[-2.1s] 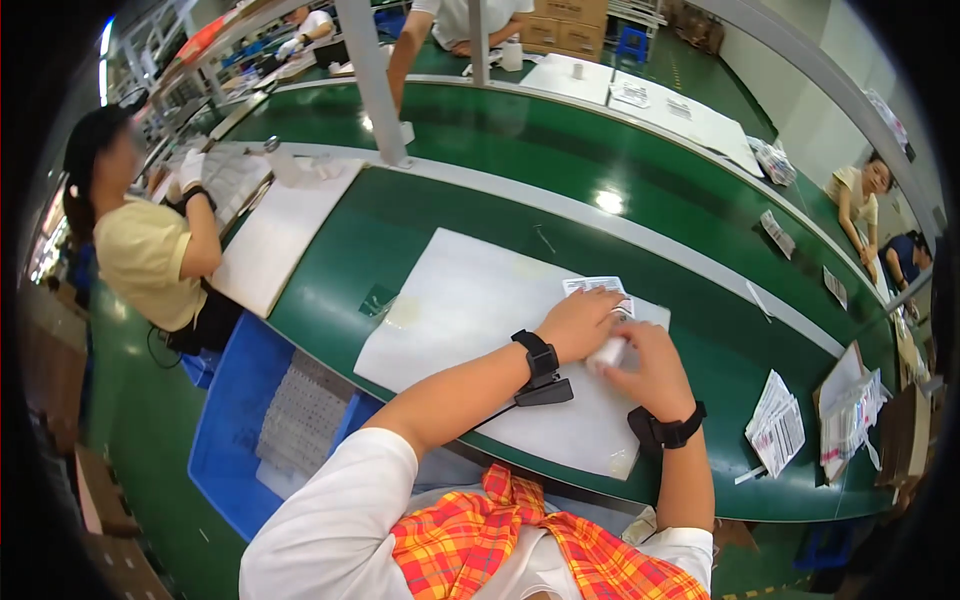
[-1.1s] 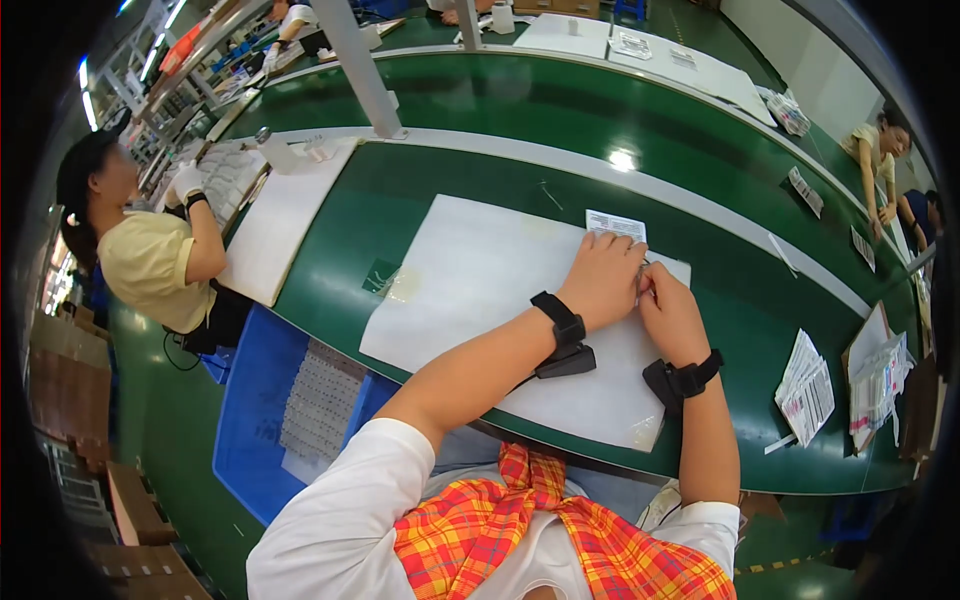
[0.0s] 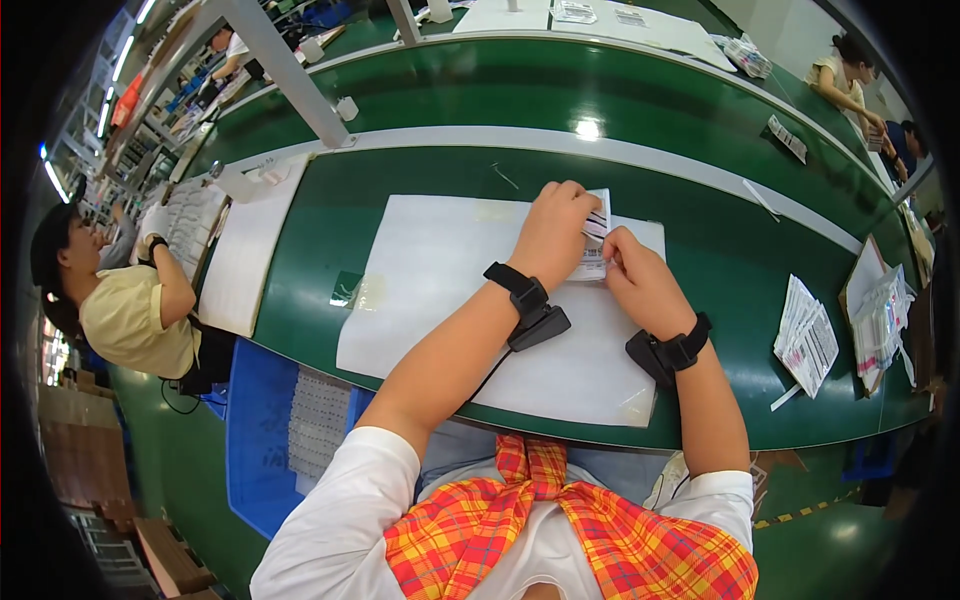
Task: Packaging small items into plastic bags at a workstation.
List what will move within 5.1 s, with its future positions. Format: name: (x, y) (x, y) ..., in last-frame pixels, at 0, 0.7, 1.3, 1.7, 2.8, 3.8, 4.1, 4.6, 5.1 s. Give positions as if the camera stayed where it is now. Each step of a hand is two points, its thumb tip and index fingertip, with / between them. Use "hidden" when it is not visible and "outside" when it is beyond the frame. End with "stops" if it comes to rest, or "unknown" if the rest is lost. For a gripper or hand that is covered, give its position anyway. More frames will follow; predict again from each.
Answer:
printed plastic retail bag: (591, 235) (611, 208) (619, 237) (614, 242) (668, 263) (619, 225) (637, 101) (673, 102) (673, 102)
left hand: (580, 235)/(595, 207) (611, 226)/(607, 221) (599, 238)/(612, 235) (603, 273)/(619, 266) (600, 268)/(614, 243) (599, 252)/(592, 251) (597, 244)/(590, 246) stops
right hand: (615, 266)/(612, 258) (629, 243)/(629, 242) (665, 244)/(654, 238) (617, 290)/(617, 285) (677, 525)/(681, 525) (659, 240)/(663, 222) (668, 109)/(668, 110) (823, 328)/(829, 330) (805, 344)/(813, 328)

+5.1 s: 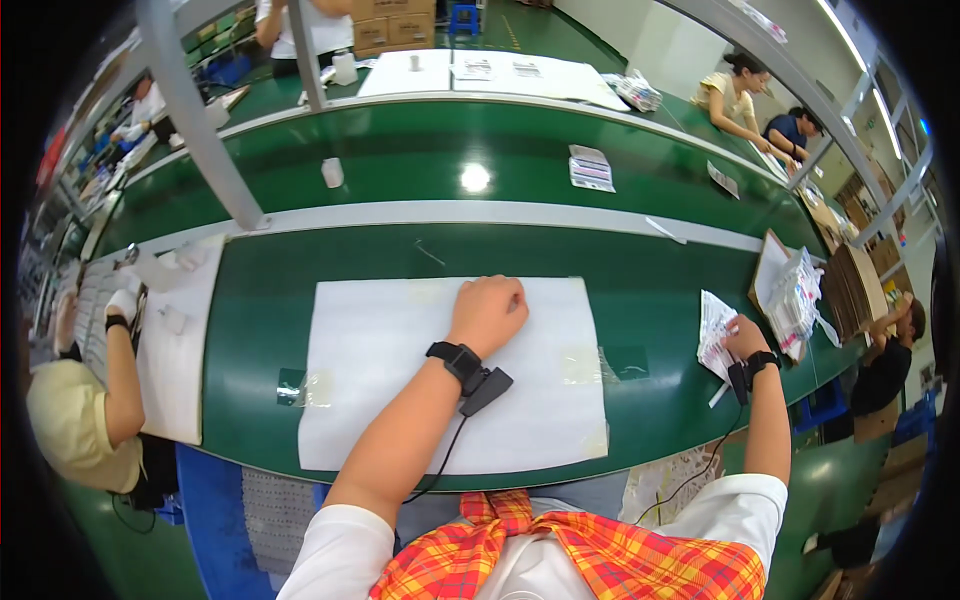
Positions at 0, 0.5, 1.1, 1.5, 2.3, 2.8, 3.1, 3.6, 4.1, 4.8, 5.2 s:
printed plastic retail bag: (720, 333) (522, 300) (510, 311) (509, 304) (491, 294) (508, 291) (509, 288) (529, 299) (545, 277) (531, 319) (533, 311)
white USB charger: (331, 172) (331, 172) (331, 172) (331, 172) (396, 151) (535, 302) (531, 321) (534, 319) (536, 317) hidden hidden
left hand: (517, 302)/(515, 304) (512, 267)/(511, 256) (511, 278)/(510, 278) (524, 325)/(528, 291) (525, 310)/(526, 285) (526, 305)/(528, 275) (531, 305)/(529, 275) (518, 287)/(510, 249) (533, 279)/(532, 276) (524, 336)/(530, 340) (519, 343)/(532, 333)
right hand: (724, 341)/(728, 326) (516, 328)/(496, 314) (512, 338)/(499, 328) (558, 365)/(528, 342) (387, 151)/(397, 135) (561, 338)/(561, 285) (541, 326)/(545, 291) (549, 300)/(553, 281) (570, 287)/(565, 277) (566, 368)/(547, 352) (540, 361)/(537, 351)

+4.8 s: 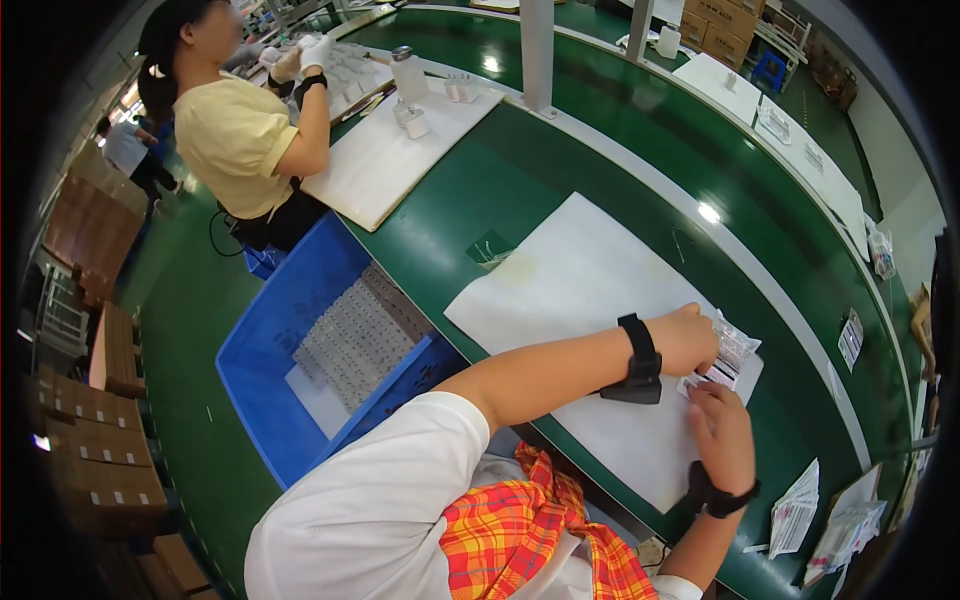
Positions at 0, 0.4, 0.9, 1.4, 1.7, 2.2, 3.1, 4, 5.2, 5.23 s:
printed plastic retail bag: (723, 357) (730, 352) (731, 373) (743, 372) (738, 364) (729, 347) (828, 260) stops
printed plastic retail bag: hidden hidden hidden hidden hidden hidden (790, 518) (792, 504) (702, 362) (705, 367)
thin adhesive backing strip: hidden (688, 381) (752, 454) hidden hidden hidden hidden hidden hidden hidden
left hand: (688, 369)/(689, 376) (681, 371)/(696, 371) (668, 376)/(684, 370) (689, 377)/(704, 370) (679, 372)/(690, 364) (684, 326)/(677, 325) (690, 306)/(683, 306) (690, 314)/(684, 307) (684, 359)/(712, 346) (686, 360)/(713, 347)
right hand: (700, 419)/(700, 394) (686, 397)/(691, 388) (749, 486)/(752, 486) outside (730, 417)/(755, 392) (726, 370)/(748, 335) (823, 478)/(830, 473) (790, 511)/(796, 510) (644, 461)/(666, 412) (643, 460)/(665, 411)

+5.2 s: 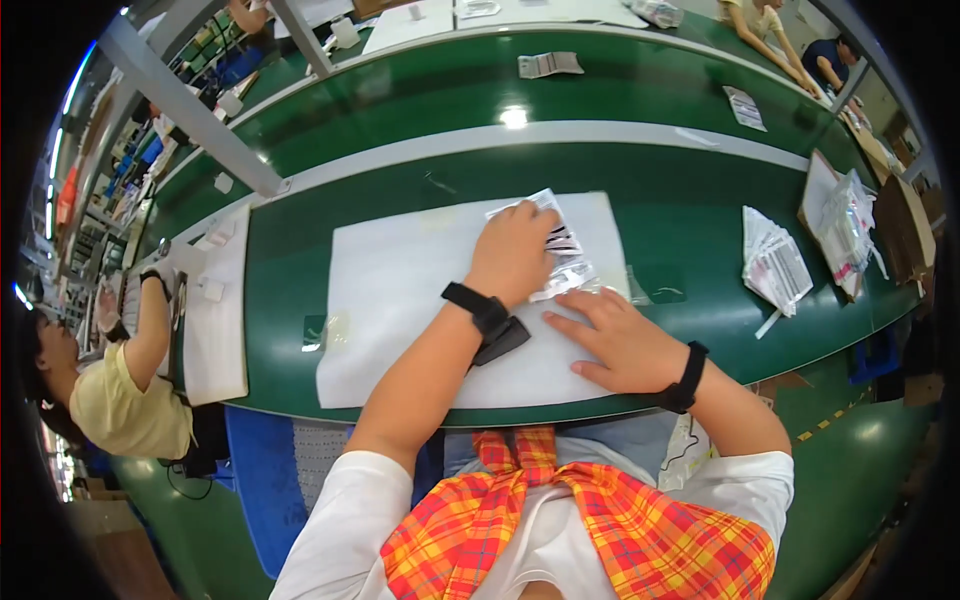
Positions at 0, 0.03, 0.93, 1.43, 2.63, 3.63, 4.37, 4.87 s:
printed plastic retail bag: (549, 247) (556, 248) (533, 242) (521, 246) (551, 243) stops
left hand: (535, 259)/(547, 226) (536, 258)/(549, 226) (524, 262)/(540, 230) (526, 263)/(537, 230) (559, 263)/(565, 234) stops
right hand: (579, 367)/(551, 317) (578, 367)/(551, 316) (550, 296)/(542, 288) (549, 303)/(535, 289) (576, 296)/(564, 279) (577, 314)/(560, 282) (580, 325)/(560, 287) unknown

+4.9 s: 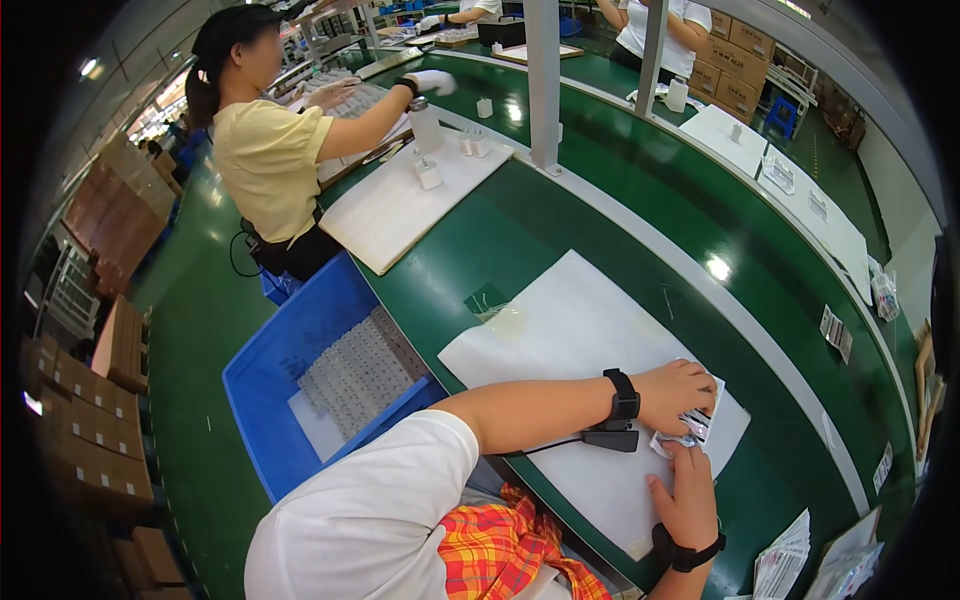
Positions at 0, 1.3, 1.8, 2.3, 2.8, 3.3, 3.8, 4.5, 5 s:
white USB charger: (485, 108) (485, 108) (485, 108) (485, 108) (485, 108) (485, 108) (485, 108) (554, 126) (577, 126)

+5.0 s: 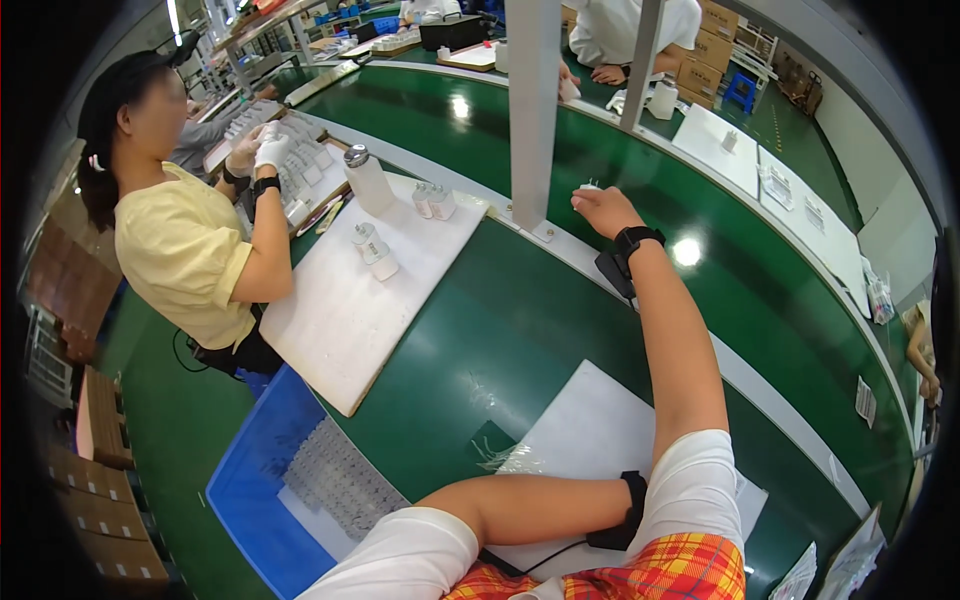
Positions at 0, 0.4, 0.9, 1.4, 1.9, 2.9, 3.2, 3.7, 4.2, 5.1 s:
printed plastic retail bag: hidden (709, 494) (701, 480) (710, 461) (716, 467) (757, 480) (759, 486) (758, 480) (735, 504) (727, 506)
white USB charger: (586, 195) (767, 329) (765, 536) (731, 592) hidden hidden hidden hidden hidden hidden
left hand: (700, 493)/(715, 472) (684, 502)/(723, 489) (683, 488)/(714, 474) (713, 478)/(724, 450) (710, 477)/(737, 449) (744, 472)/(738, 465) (736, 484)/(736, 470) (731, 483)/(733, 477) (696, 512)/(717, 511) (690, 517)/(711, 508)
right hand: (572, 203)/(573, 190) (753, 332)/(750, 318) (745, 495)/(750, 478) (701, 523)/(732, 493) (717, 491)/(735, 478) (766, 486)/(751, 486) (769, 490)/(756, 484) (762, 490)/(754, 481) (695, 538)/(699, 528) (709, 561)/(711, 559)

